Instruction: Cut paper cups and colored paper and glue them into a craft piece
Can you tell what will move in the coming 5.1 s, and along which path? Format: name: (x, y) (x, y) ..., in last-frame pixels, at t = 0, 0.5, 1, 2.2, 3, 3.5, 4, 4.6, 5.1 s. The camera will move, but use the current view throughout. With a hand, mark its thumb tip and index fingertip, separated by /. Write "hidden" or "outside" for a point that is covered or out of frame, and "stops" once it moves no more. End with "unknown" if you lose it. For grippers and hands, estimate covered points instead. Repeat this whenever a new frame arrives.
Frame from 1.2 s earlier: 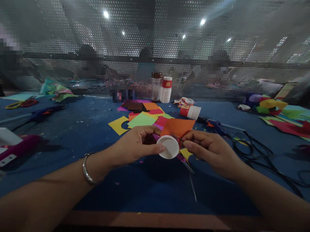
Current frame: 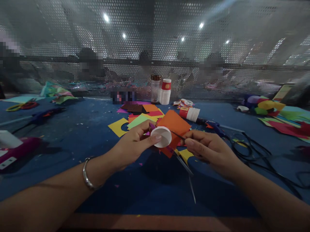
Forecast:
cut-down white paper cup: (161, 137) (160, 134) (163, 138) (170, 147) (169, 145) (169, 144) (167, 142) stops
orange paper sheet: (174, 128) (174, 126) (176, 128) (181, 134) (182, 135) (174, 132) (162, 156) (158, 157) (158, 157)
left hand: (164, 135)/(161, 133) (165, 135)/(160, 133) (168, 139)/(163, 137) (175, 153)/(174, 145) (168, 153)/(166, 145) (167, 148)/(169, 138) (166, 144)/(168, 136) stops

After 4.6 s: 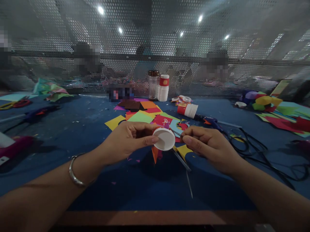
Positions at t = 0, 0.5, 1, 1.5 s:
cut-down white paper cup: (164, 139) (163, 139) (163, 139) (168, 147)
orange paper sheet: (155, 154) (155, 153) (158, 153) (151, 162)
small dark metal snips: (179, 135) (178, 135) (180, 129) (187, 129)
left hand: (162, 140)/(165, 131) (162, 139)/(164, 130) (162, 139)/(163, 132) (167, 145)/(169, 138)
right hand: (181, 137)/(184, 148) (180, 137)/(184, 147) (182, 132)/(185, 143) (178, 136)/(181, 134)

